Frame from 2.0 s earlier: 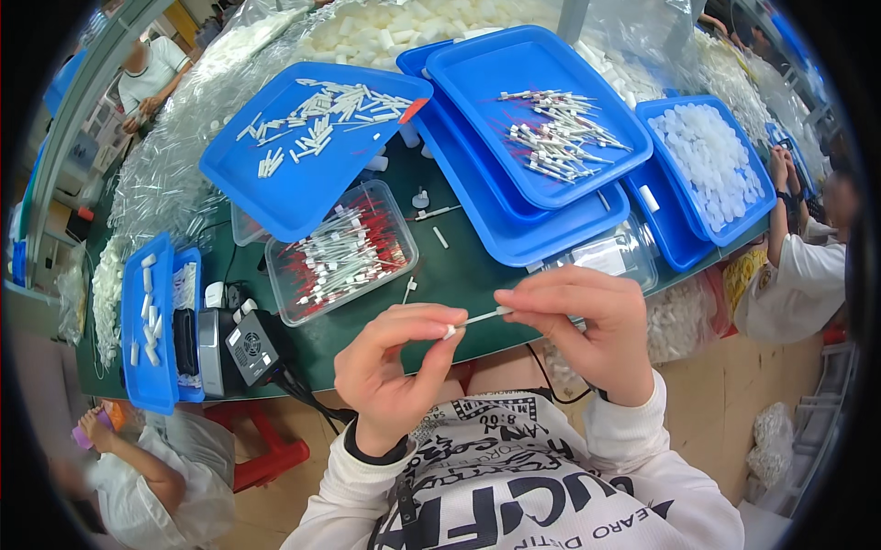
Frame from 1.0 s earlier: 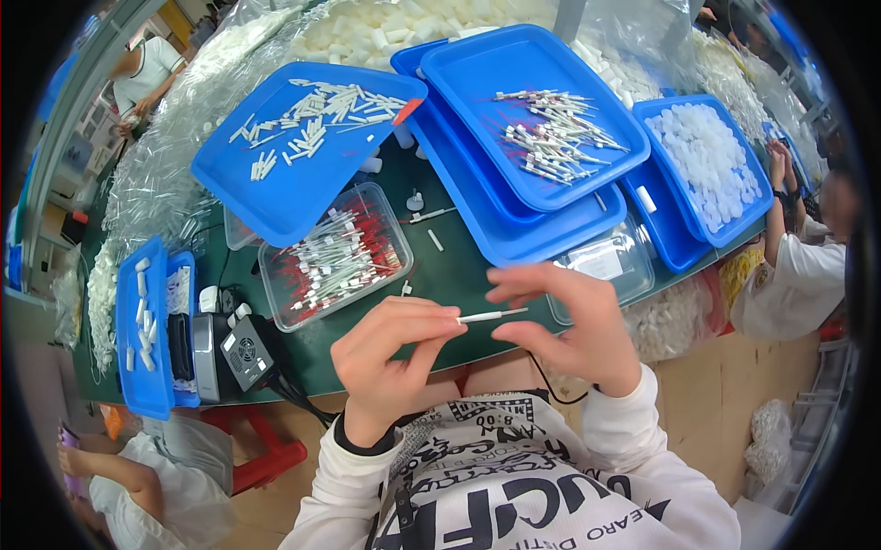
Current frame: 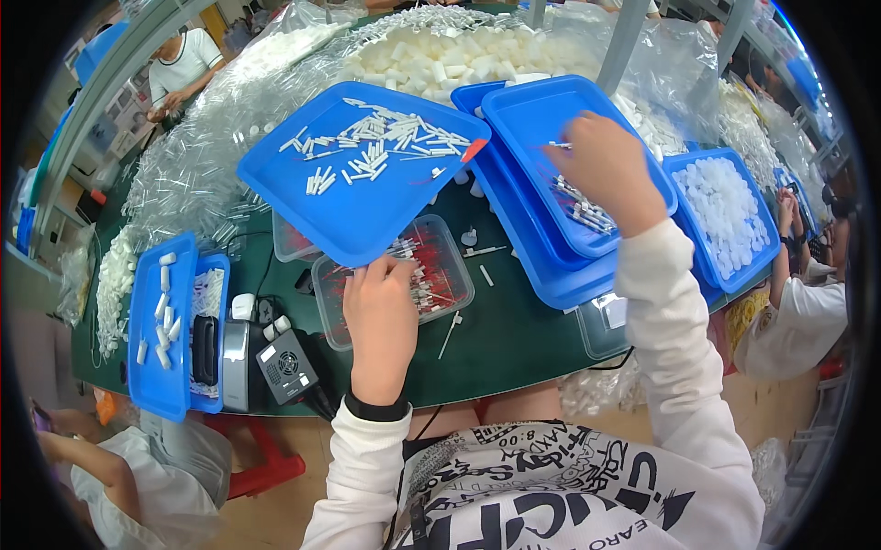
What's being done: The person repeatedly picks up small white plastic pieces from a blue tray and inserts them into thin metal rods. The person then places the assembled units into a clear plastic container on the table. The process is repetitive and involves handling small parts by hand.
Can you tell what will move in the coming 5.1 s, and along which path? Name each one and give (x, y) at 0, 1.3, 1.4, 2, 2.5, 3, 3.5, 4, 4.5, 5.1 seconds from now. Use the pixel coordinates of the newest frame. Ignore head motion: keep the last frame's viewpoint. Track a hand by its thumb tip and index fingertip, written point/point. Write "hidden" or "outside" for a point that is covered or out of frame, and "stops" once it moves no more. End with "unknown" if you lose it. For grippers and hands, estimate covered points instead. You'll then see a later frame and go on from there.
thin rod with white clip and red wire: hidden (407, 289) (453, 304) (523, 316) (539, 342) (533, 348) (516, 325) hidden hidden hidden
small white plastic sleeve: hidden (509, 286) (509, 304) (573, 312) (553, 342) (544, 347) hidden hidden hidden hidden
thin rod with white clip and red wire: hidden hidden hidden hidden hidden hidden hidden hidden (371, 301) (467, 306)
left hand: (399, 284)/(409, 268) (373, 277)/(380, 272) (389, 291)/(398, 283) (482, 324)/(472, 306) (523, 345)/(522, 330) (515, 355)/(521, 346) (496, 345)/(501, 320) (400, 280)/(397, 273) (389, 301)/(378, 286) (444, 321)/(453, 305)
right hand: (548, 152)/(567, 146) (513, 298)/(495, 281) (518, 314)/(499, 298) (572, 321)/(554, 305) (556, 344)/(555, 331) (550, 351)/(556, 342) (530, 330)/(524, 311) (506, 143)/(502, 111) (429, 142)/(418, 134) (519, 308)/(507, 292)

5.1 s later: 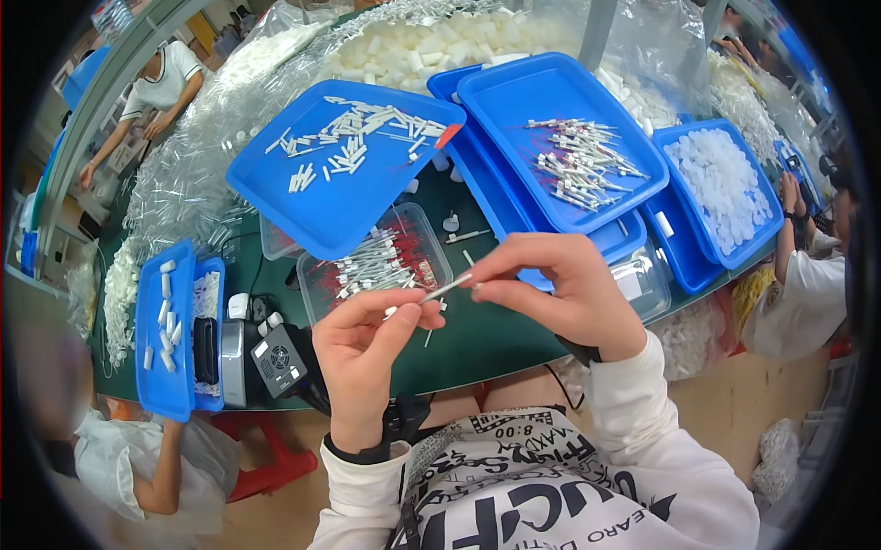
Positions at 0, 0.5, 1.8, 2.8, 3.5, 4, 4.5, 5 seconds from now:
thin rod with white clip and red wire: (432, 294) (507, 317) (513, 334) (558, 126) hidden hidden hidden hidden
small white plastic sleeve: (476, 286) (551, 310) (524, 332) hidden hidden hidden hidden hidden
thin rod with white clip and red wire: hidden hidden hidden hidden hidden (376, 272) (357, 279) (358, 301)
left hand: (411, 311)/(420, 294) (482, 325)/(489, 308) (504, 334)/(503, 325) (371, 272)/(381, 246) (376, 271)/(374, 269) (365, 291)/(352, 270) (370, 284)/(367, 276) (373, 296)/(368, 285)
right hand: (486, 293)/(472, 278) (560, 315)/(553, 301) (527, 335)/(525, 315) (570, 129)/(581, 127) (338, 170)/(335, 173) (359, 172)/(351, 165) (360, 161)/(361, 152) (355, 165)/(357, 161)

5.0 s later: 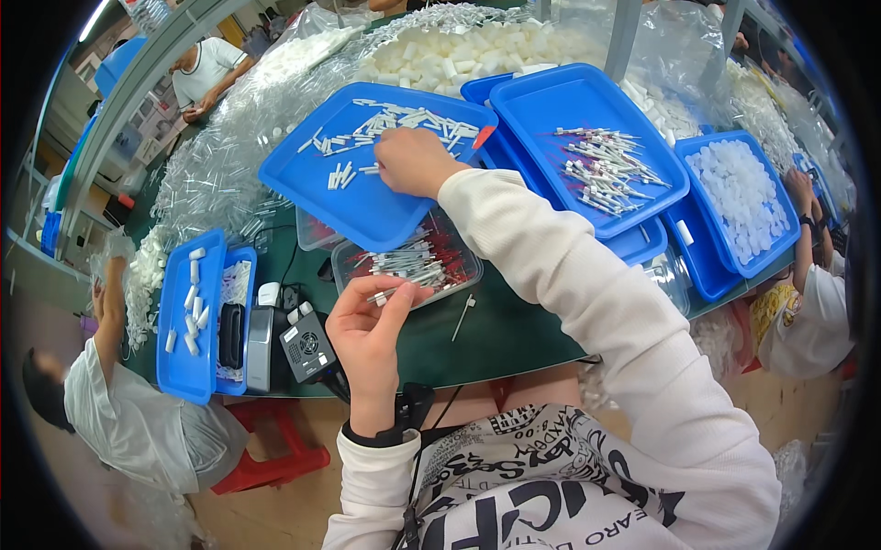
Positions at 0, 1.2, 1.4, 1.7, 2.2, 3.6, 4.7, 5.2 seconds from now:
thin rod with white clip and red wire: (388, 293) (503, 304) (514, 305) (508, 319) (503, 329) hidden hidden hidden
small white plastic sleeve: hidden (535, 303) (538, 302) (527, 318) (520, 327) hidden hidden hidden
thin rod with white clip and red wire: hidden hidden hidden hidden hidden (401, 315) (518, 302) (516, 337)
small white plastic sleeve: hidden hidden hidden hidden hidden (391, 196) (548, 301) (535, 331)
left hand: (402, 288)/(398, 278) (517, 311)/(518, 286) (498, 319)/(503, 298) (499, 326)/(501, 311) (493, 337)/(500, 317) (404, 316)/(389, 296) (517, 327)/(512, 293) (511, 340)/(510, 327)
right hand: (386, 167)/(387, 164) (546, 307)/(543, 296) (547, 307)/(546, 293) (540, 319)/(539, 306) (517, 335)/(519, 313) (405, 202)/(398, 189) (554, 308)/(557, 296) (541, 337)/(549, 324)

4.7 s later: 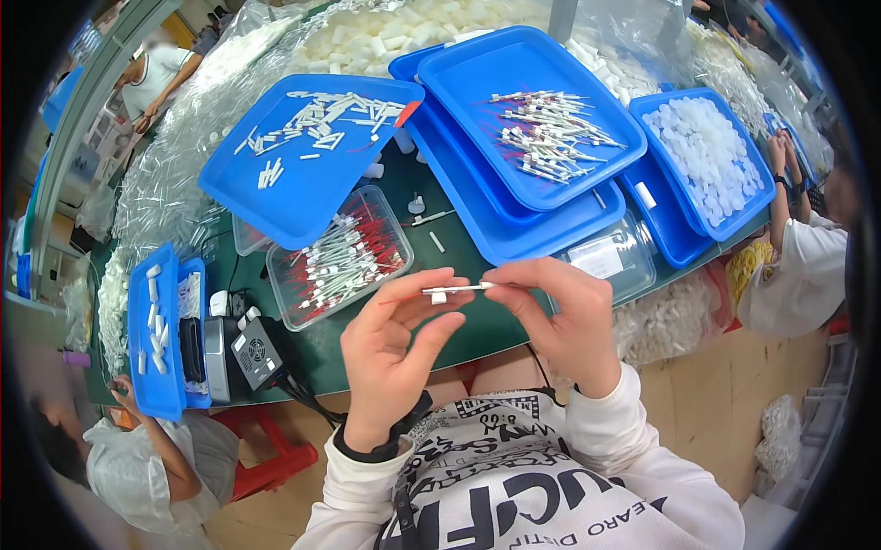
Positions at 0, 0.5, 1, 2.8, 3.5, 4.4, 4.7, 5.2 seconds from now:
thin rod with white clip and red wire: (453, 289) (451, 329) (462, 359) hidden hidden hidden hidden hidden
small white plastic sleeve: (487, 285) (471, 321) (478, 352) hidden hidden hidden hidden hidden
thin rod with white clip and red wire: hidden hidden hidden (300, 269) (435, 305) (467, 302) (469, 309) (425, 310)
small white plastic sleeve: hidden hidden hidden hidden (449, 302) (497, 292) (488, 304) (464, 295)
left hand: (453, 316)/(443, 280) (447, 331)/(442, 318) (448, 359)/(452, 344) (294, 269)/(299, 264) (426, 307)/(425, 291) (461, 311)/(454, 299) (463, 314)/(457, 302) (437, 310)/(432, 300)
right hand: (496, 292)/(497, 278) (480, 326)/(486, 312) (488, 354)/(486, 338) (295, 163)/(291, 162) (468, 299)/(454, 283) (509, 300)/(499, 283) (507, 307)/(496, 292) (778, 280)/(709, 351)

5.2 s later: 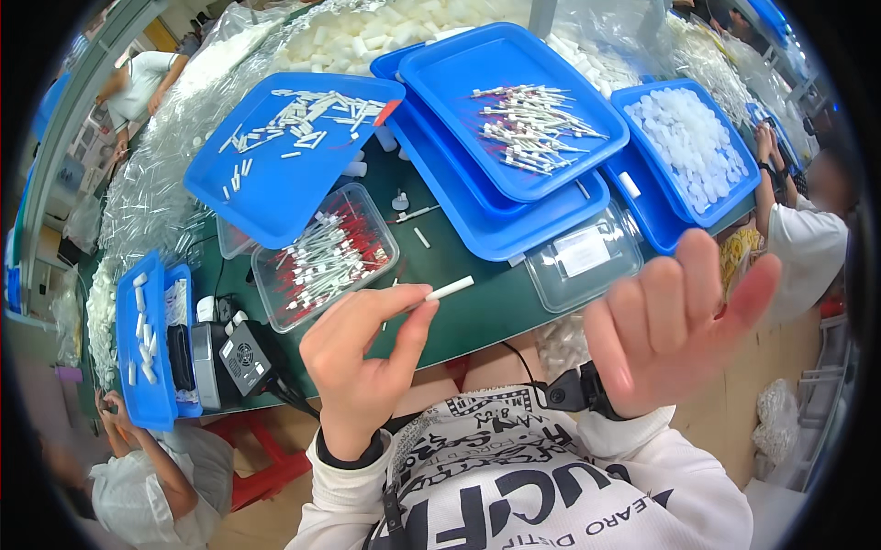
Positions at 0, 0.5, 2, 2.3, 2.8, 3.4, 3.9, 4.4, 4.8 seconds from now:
thin rod with white clip and red wire: (413, 304) (413, 307) (384, 327) (386, 325) (388, 326) (425, 314) (443, 327) (432, 318) (519, 115)
small white plastic sleeve: (452, 287) (451, 291) (418, 308) (421, 308) (423, 309) (470, 309) (453, 326) (445, 315) hidden
left hand: (425, 304)/(419, 294) (422, 311)/(416, 301) (396, 323)/(391, 313) (399, 322)/(393, 310) (402, 321)/(395, 312) (413, 329)/(399, 297) (431, 332)/(433, 328) (428, 328)/(419, 309) (337, 258)/(340, 247)
right hand: (767, 254)/(703, 328) (812, 423)/(723, 464) (777, 475)/(709, 492) (777, 473)/(712, 491) (770, 365)/(733, 406) (472, 318)/(467, 305) (460, 330)/(457, 316) (462, 314)/(464, 304) (530, 117)/(537, 114)

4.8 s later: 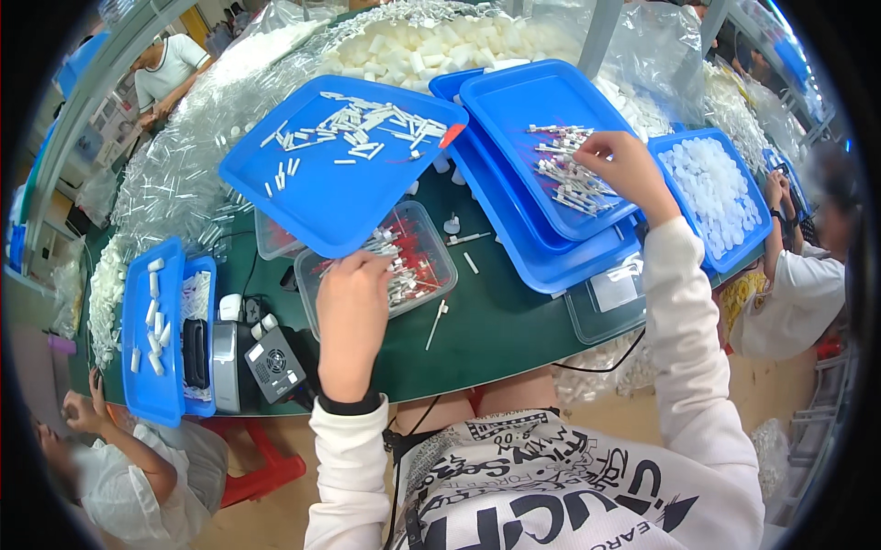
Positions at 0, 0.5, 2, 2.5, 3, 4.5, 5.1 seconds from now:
thin rod with white clip and red wire: hidden hidden (366, 306) (341, 302) (334, 319) (525, 312) (540, 315)
left hand: (383, 273)/(386, 263) (391, 272)/(392, 262) (350, 303)/(348, 288) (325, 315)/(310, 289) (304, 327)/(297, 308) unknown
right hand: (578, 158)/(583, 154) (349, 163)/(360, 152) outside (743, 453)/(636, 478) (342, 162)/(342, 154) (566, 320)/(558, 301) (570, 325)/(565, 310)

